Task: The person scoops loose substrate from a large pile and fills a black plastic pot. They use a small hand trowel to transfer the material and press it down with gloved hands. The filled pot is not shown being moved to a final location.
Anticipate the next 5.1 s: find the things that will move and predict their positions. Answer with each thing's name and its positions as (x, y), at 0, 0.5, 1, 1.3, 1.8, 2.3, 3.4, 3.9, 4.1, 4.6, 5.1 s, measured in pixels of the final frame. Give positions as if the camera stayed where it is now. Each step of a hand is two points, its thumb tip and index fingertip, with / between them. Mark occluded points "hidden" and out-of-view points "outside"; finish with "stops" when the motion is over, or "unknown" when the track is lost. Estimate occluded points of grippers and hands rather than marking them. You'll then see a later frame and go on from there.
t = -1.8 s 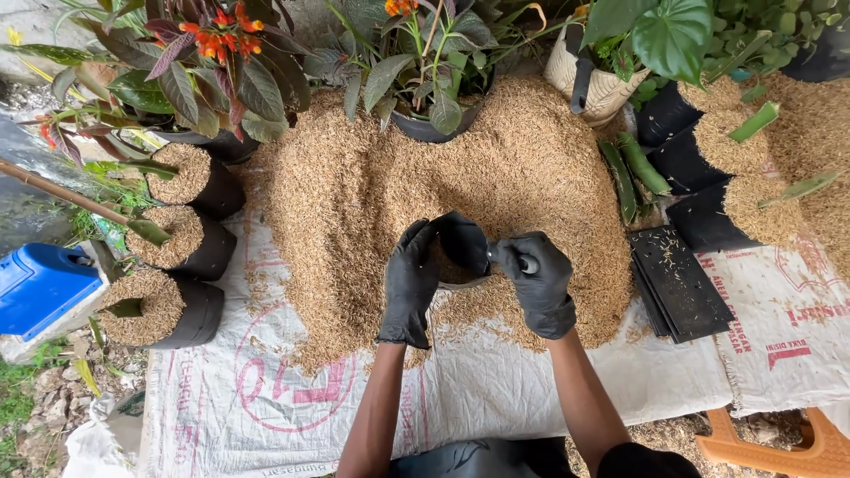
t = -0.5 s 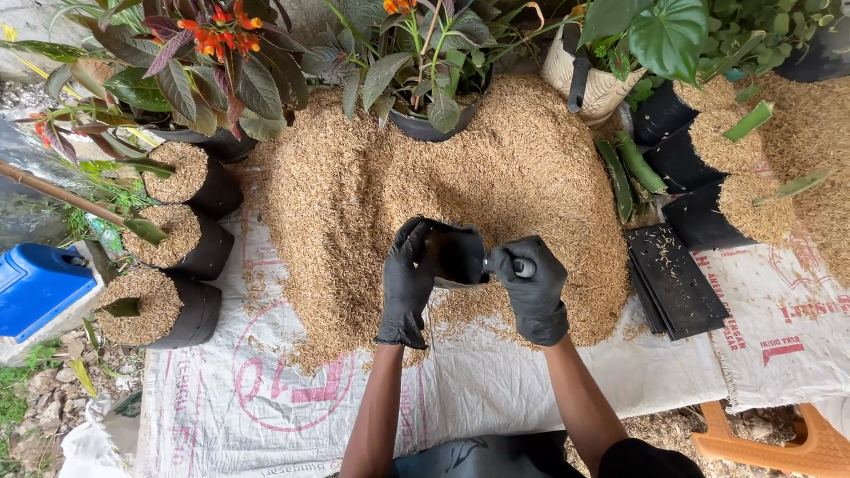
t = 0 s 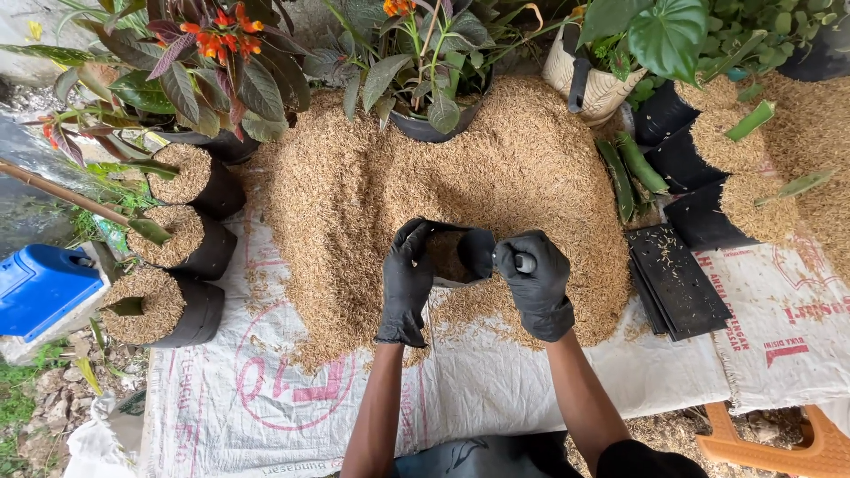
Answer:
small black hand trowel: (490, 256) (528, 230) (537, 241) (503, 219) (487, 202) (548, 213) (500, 208) (513, 218) (517, 228) (501, 237) (482, 247)
left hand: (428, 248)/(431, 228) (454, 291)/(398, 221) (453, 296)/(425, 229) (481, 292)/(461, 247) (453, 284)/(425, 239) (463, 278)/(428, 229) (450, 276)/(424, 237) (461, 279)/(422, 236) (455, 275)/(409, 229) (429, 246)/(403, 213) (427, 249)/(414, 213)
right hand: (501, 238)/(505, 248) (582, 219)/(577, 228) (563, 217)/(560, 226) (527, 193)/(522, 211) (528, 189)/(520, 203) (580, 196)/(586, 203) (538, 204)/(535, 201) (568, 216)/(561, 209) (576, 225)/(567, 216) (550, 228)/(552, 220) (487, 252)/(494, 236)

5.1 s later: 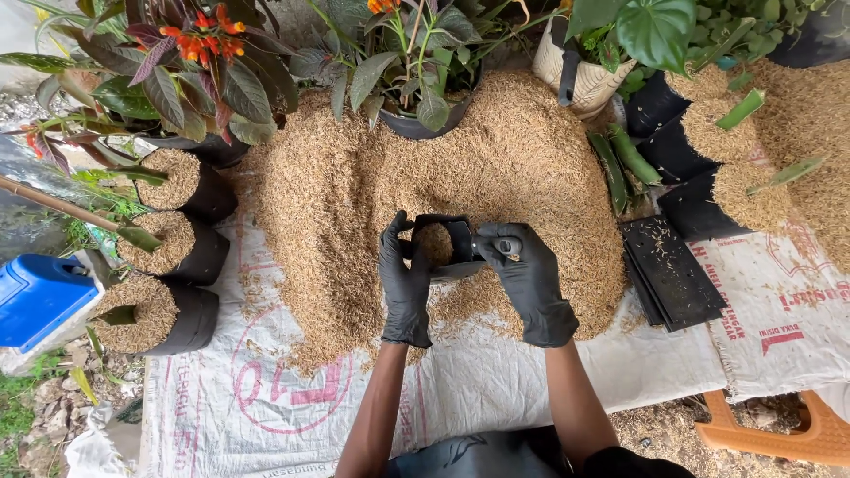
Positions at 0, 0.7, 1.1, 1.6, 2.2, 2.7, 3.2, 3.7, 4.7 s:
left hand: (419, 248)/(405, 213) (426, 245)/(429, 239) (422, 247)/(422, 229) stops

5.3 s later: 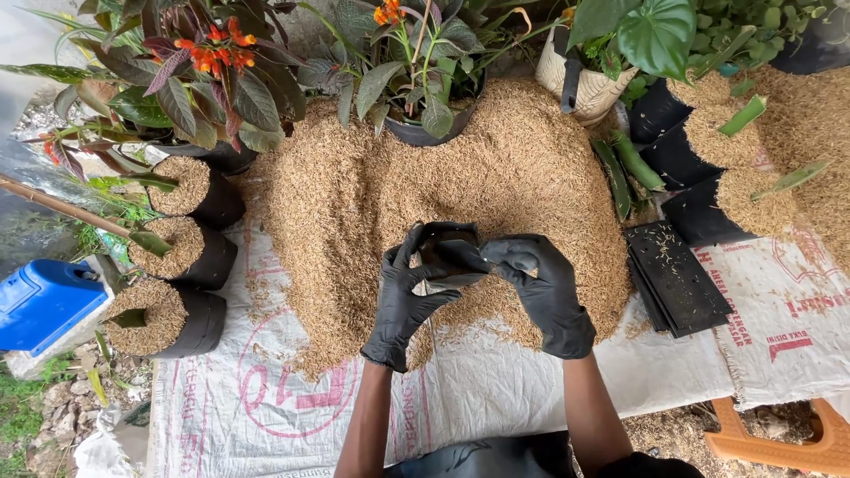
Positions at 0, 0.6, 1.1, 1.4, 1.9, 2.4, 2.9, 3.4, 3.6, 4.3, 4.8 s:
small black hand trowel: (477, 256) (472, 258) (507, 233) (530, 234) (520, 203) (473, 205) (493, 206) (503, 239) (494, 243) stops
left hand: (463, 289)/(449, 258) (461, 281)/(434, 235) (454, 281)/(413, 226) (457, 280)/(417, 224) (457, 280)/(419, 226) (459, 284)/(415, 227) (483, 264)/(447, 214) (471, 263)/(437, 220) (471, 265)/(437, 220) (480, 269)/(444, 222) (463, 274)/(431, 228)
right hand: (501, 257)/(502, 246) (479, 266)/(485, 252) (537, 247)/(546, 230) (542, 225)/(553, 218) (530, 197)/(539, 193) (507, 201)/(507, 194) (541, 205)/(534, 198) (554, 229)/(552, 219) (539, 228)/(539, 218) (491, 252)/(505, 240) (495, 248)/(514, 239)

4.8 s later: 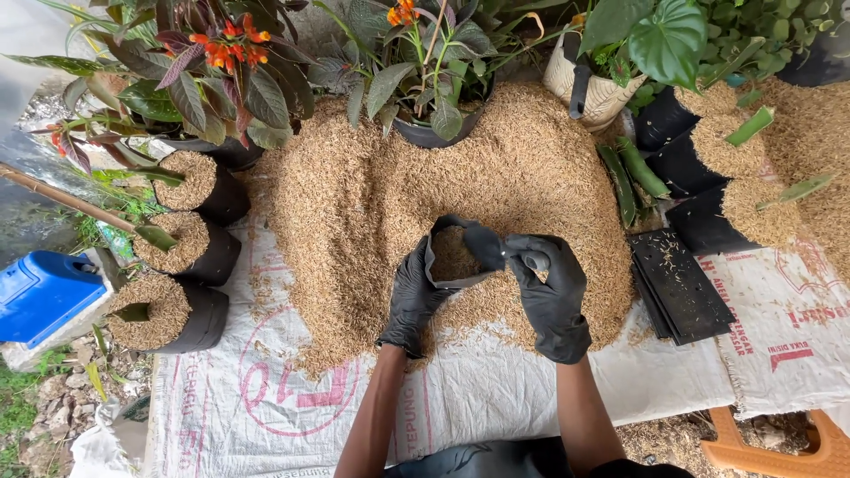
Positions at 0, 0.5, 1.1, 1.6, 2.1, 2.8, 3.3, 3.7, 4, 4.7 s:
small black hand trowel: (499, 252) (501, 252) (505, 250) (505, 247) (504, 246) (499, 247) (508, 246) (547, 217) (557, 201) (470, 208)
left hand: (468, 277)/(437, 230) (496, 268)/(468, 216) (466, 266)/(445, 228) (480, 264)/(466, 227) (427, 250)/(429, 214) (424, 242)/(438, 227) (427, 242)/(438, 226) (440, 257)/(413, 216) (469, 287)/(446, 229) (467, 271)/(446, 233)
right hand: (503, 252)/(522, 243) (505, 251)/(517, 242) (506, 246)/(521, 239) (506, 244)/(518, 236) (504, 251)/(515, 237) (496, 252)/(511, 239) (507, 250)/(523, 239) (587, 225)/(594, 222) (574, 197)/(583, 192) (494, 197)/(495, 198)

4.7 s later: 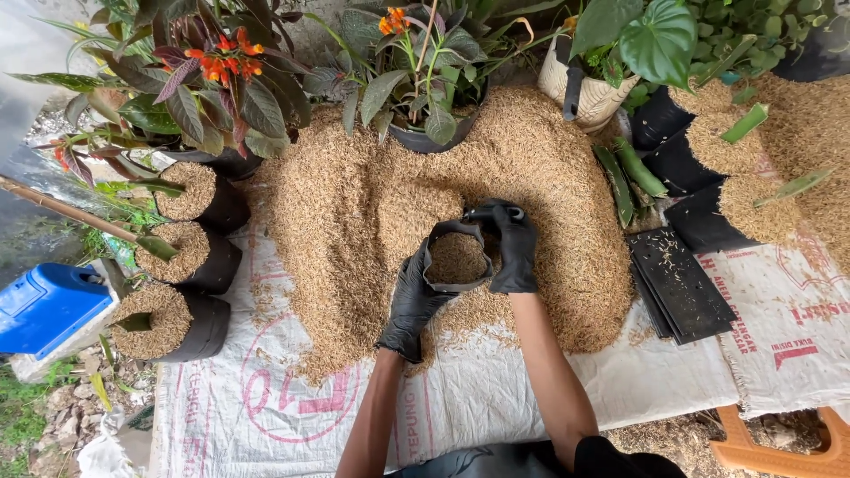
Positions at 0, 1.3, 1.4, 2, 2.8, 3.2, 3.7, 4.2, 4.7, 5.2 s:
small black hand trowel: (466, 212) (508, 249) (502, 250) (511, 245) (506, 245) (492, 254) (492, 254) (485, 258) (494, 261) (483, 256)
left hand: (464, 275)/(442, 238) (480, 274)/(455, 219) (486, 271)/(456, 215) (464, 284)/(437, 240) (449, 284)/(427, 236) (452, 284)/(431, 237) (485, 271)/(448, 214) (466, 250)/(445, 228) (462, 280)/(439, 233) (478, 275)/(445, 220)
right hand: (489, 201)/(491, 201) (554, 238)/(552, 228) (542, 239)/(542, 229) (535, 231)/(546, 231) (521, 234)/(530, 235) (501, 241)/(512, 236) (501, 242)/(509, 241) (491, 251)/(501, 248) (501, 245)/(507, 242) (483, 245)/(491, 240)

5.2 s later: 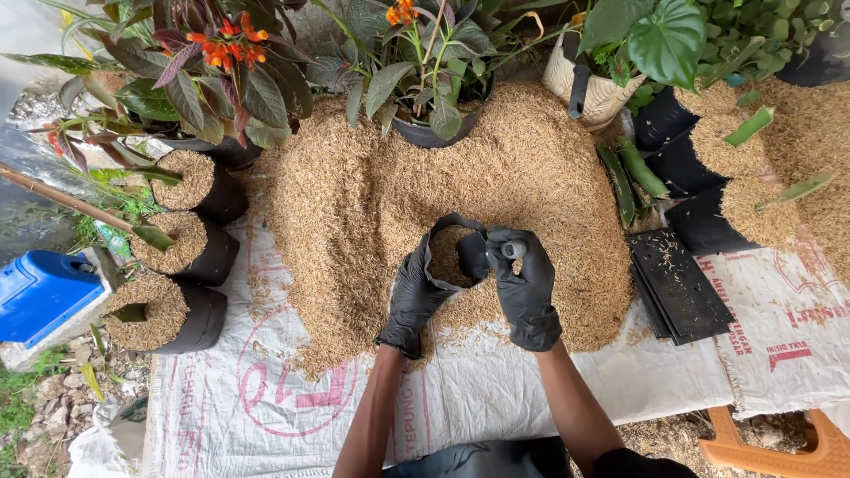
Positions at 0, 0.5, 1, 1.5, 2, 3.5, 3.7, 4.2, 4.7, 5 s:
small black hand trowel: (486, 254) (497, 245) (544, 217) (457, 206) (528, 194) (515, 231) (525, 241) (480, 247) (507, 245) (504, 238)
left hand: (480, 272)/(448, 216) (464, 274)/(443, 221) (471, 278)/(450, 222) (469, 277)/(449, 226) (467, 279)/(447, 232) (468, 284)/(427, 229) (459, 266)/(410, 223) (436, 258)/(411, 222) (431, 258)/(438, 253) (432, 260)/(430, 237)
right hand: (486, 242)/(494, 238) (512, 234)/(522, 234) (602, 223)/(596, 210) (486, 194)/(489, 186) (545, 187)/(553, 182) (565, 231)/(558, 220) (576, 243)/(570, 230) (504, 244)/(516, 229) (534, 237)/(548, 235) (530, 240)/(541, 239)

